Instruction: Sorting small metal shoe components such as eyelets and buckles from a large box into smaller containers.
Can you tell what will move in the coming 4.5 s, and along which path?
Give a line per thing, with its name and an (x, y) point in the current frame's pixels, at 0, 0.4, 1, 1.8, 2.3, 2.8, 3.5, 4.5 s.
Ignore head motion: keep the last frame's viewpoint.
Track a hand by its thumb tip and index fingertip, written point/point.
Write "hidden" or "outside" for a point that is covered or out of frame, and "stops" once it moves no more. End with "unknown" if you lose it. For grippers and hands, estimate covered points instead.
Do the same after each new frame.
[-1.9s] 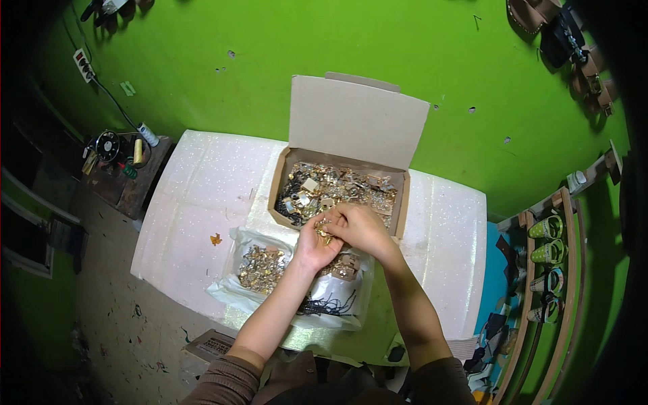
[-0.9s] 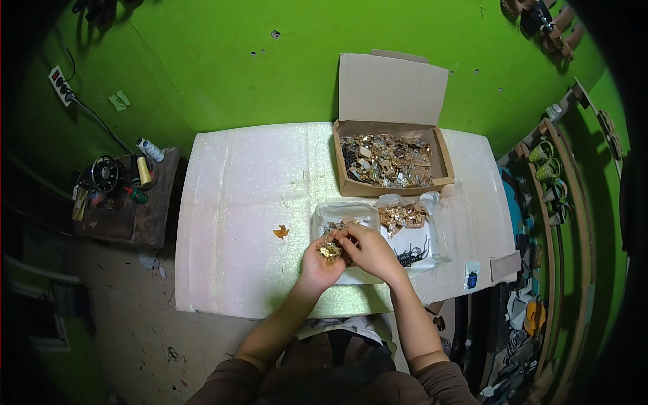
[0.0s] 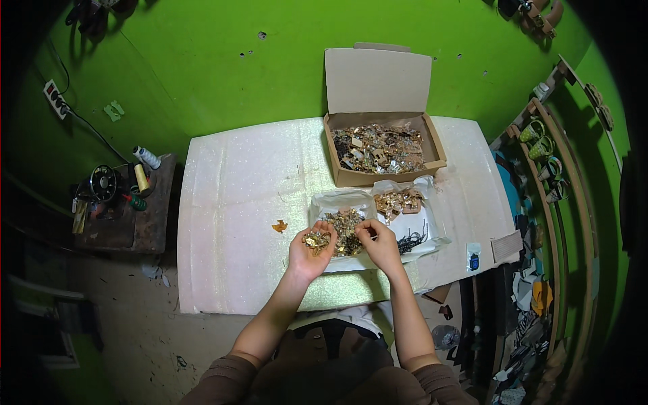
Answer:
handful of small gold metal fittings: (316, 240) (321, 242) (326, 247) (324, 242) (324, 239) (338, 240) (333, 239) (325, 240)
left hand: (310, 229)/(318, 223) (317, 228)/(324, 225) (323, 232)/(331, 229) (319, 228)/(325, 224) (318, 225)/(324, 221) (331, 230)/(336, 220) (327, 230)/(337, 217) (319, 231)/(330, 225)
right hand: (359, 232)/(359, 229) (347, 237)/(347, 228) (336, 248)/(334, 240) (362, 227)/(354, 218) (368, 219)/(363, 208) (364, 229)/(357, 222) (351, 229)/(349, 223) (345, 222)/(340, 221)

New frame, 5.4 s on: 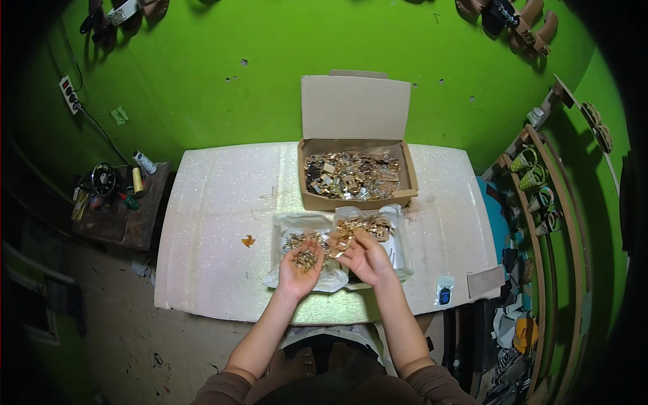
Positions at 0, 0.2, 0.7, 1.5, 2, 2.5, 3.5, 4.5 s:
handful of small gold metal fittings: (305, 260) (313, 256) (311, 263) (311, 269) (308, 260) (304, 253) (300, 251) (302, 244)
small bunch of rose-gold buckles: (340, 244) (383, 242) (363, 253) (350, 233) (350, 233) hidden hidden hidden
left hand: (300, 248)/(308, 240) (308, 245)/(314, 237) (304, 254)/(308, 245) (302, 261)/(305, 252) (299, 251)/(307, 237) (289, 234)/(297, 238) (289, 239)/(305, 237) (287, 231)/(300, 230)
right hand: (357, 233)/(348, 229) (393, 232)/(384, 229) (357, 256)/(361, 259) (345, 258)/(338, 248) (340, 249)/(331, 244) (315, 241)/(303, 239) (322, 245)/(321, 234) (315, 245)/(311, 238)

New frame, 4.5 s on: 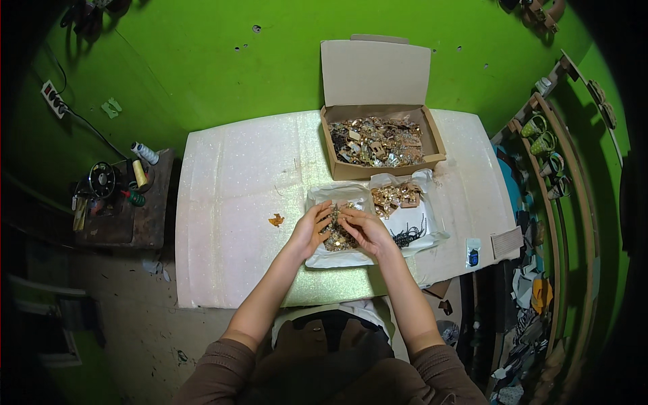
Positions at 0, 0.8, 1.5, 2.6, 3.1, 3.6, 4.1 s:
left hand: (319, 205)/(330, 202) (320, 215)/(335, 209) (311, 211)/(328, 206) (305, 229)/(301, 224) (313, 230)/(313, 227) (319, 231)/(316, 229) (321, 234)/(318, 232)
right hand: (350, 217)/(343, 210) (343, 219)/(334, 216) (356, 210)/(351, 207) (362, 227)/(362, 216) (370, 232)/(376, 227) (374, 231)/(377, 230) (369, 235)/(374, 233)

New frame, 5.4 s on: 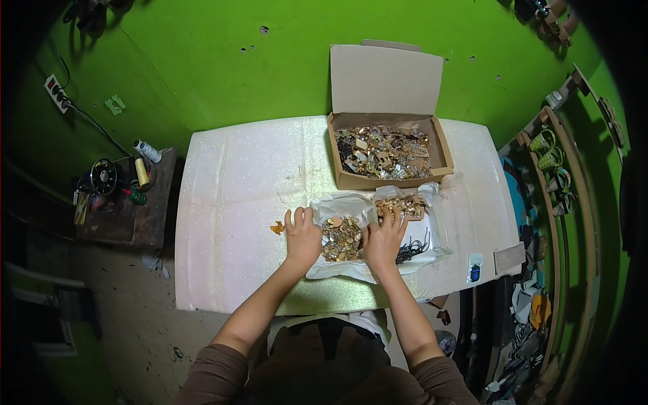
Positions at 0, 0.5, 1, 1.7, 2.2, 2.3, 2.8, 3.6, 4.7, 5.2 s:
left hand: (315, 234)/(312, 233) (323, 237)/(315, 233) (313, 230)/(310, 228) (315, 237)/(314, 236) (322, 232)/(321, 231) (325, 233)/(323, 232) (333, 277)/(327, 256) (320, 229)/(313, 217) (308, 210)/(303, 211) (313, 220)/(305, 216)
right hand: (370, 229)/(375, 228) (369, 229)/(371, 228) (315, 248)/(324, 251) (320, 256)/(327, 257) (341, 254)/(339, 253) (340, 256)/(338, 256) (371, 256)/(358, 246) (357, 230)/(360, 222) (367, 203)/(372, 199) (372, 214)/(377, 205)

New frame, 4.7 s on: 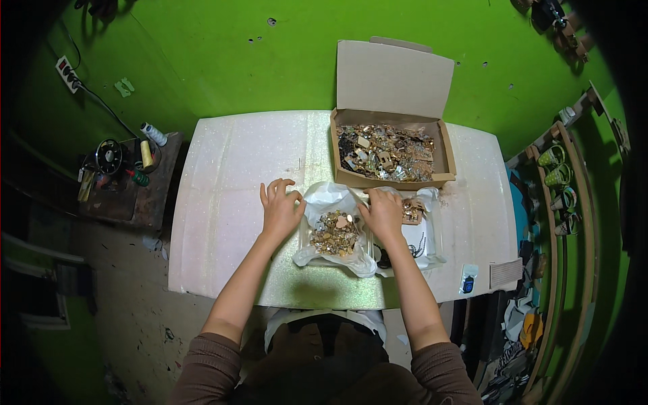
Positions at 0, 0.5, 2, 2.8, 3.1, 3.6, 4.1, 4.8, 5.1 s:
left hand: (303, 204)/(299, 205) (307, 215)/(301, 211) (314, 275)/(314, 246) (315, 237)/(307, 232) (308, 237)/(303, 234) (305, 236)/(311, 226) (306, 241)/(309, 228) (311, 239)/(309, 232) (311, 234)/(309, 227)
right hand: (364, 202)/(369, 199) (367, 214)/(374, 206) (352, 276)/(350, 257) (359, 233)/(367, 229) (369, 224)/(375, 220) (361, 230)/(362, 222) (356, 245)/(358, 226) (355, 248)/(359, 234) (359, 236)/(362, 227)

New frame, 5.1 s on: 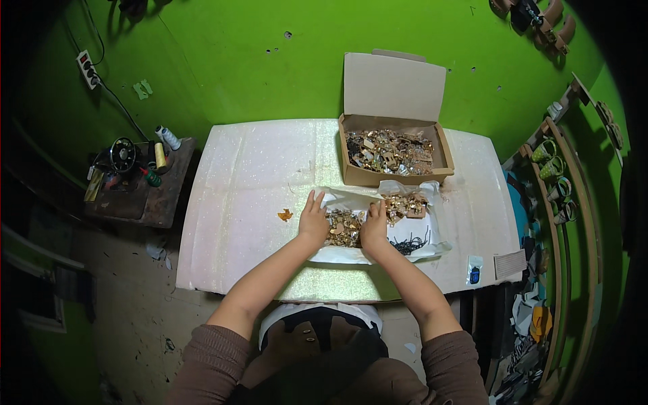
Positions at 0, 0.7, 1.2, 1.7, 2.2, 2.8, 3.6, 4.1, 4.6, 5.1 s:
large rectangular gold buckle: hidden hidden hidden (391, 156) (392, 158) (388, 161) (380, 164) stops
small gold metal ornament: hidden hidden hidden hidden hidden hidden (394, 160) (393, 139) (372, 162) (374, 163)
left hand: (321, 231)/(319, 225) (342, 241)/(342, 234) (385, 213)/(386, 205) (385, 162)/(383, 157) (385, 156)/(388, 153) (368, 154)/(376, 144) (358, 154)/(369, 142) (366, 153)/(371, 145) stops
right hand: (366, 232)/(369, 224) (376, 230)/(370, 236) (407, 209)/(397, 207) (411, 157)/(405, 153) (401, 157)/(401, 153) (409, 140)/(406, 134) (400, 162)/(395, 158) (398, 144)/(393, 138) (401, 171)/(396, 164) (395, 142)/(393, 141)

